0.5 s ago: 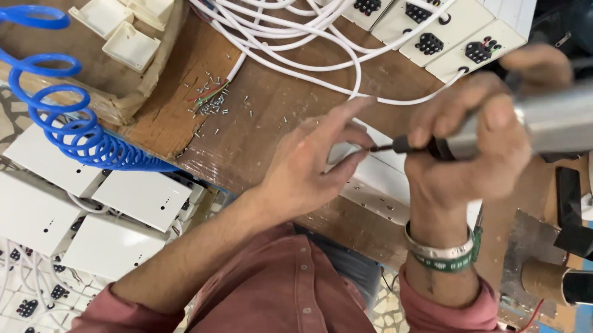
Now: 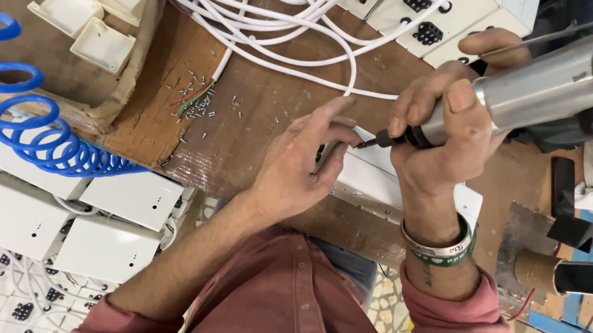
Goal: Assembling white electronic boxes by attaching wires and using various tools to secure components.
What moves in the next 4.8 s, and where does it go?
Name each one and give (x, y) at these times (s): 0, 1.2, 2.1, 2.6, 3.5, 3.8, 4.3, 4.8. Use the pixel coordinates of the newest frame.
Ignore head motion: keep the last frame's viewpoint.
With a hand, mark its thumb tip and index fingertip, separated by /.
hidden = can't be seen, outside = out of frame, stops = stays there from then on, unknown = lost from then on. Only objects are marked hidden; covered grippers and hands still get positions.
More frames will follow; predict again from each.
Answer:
silver pneumatic screwdriver: (514, 97) (482, 117) (484, 133) (489, 124) (493, 134) (483, 82) (501, 100) (578, 140)
small metal screw: (356, 146) (345, 151) (343, 151) (341, 152) (344, 149) hidden hidden hidden
left hand: (340, 152)/(347, 94) (339, 134)/(354, 129) (336, 134)/(352, 128) (335, 133)/(352, 128) (336, 133)/(353, 128) (339, 133)/(356, 129) (338, 135)/(357, 131) (364, 163)/(374, 152)
right hand: (459, 95)/(469, 58) (389, 118)/(436, 71) (405, 127)/(437, 95) (415, 121)/(448, 87) (422, 126)/(452, 93) (399, 93)/(427, 56) (409, 106)/(440, 67) (497, 123)/(524, 94)

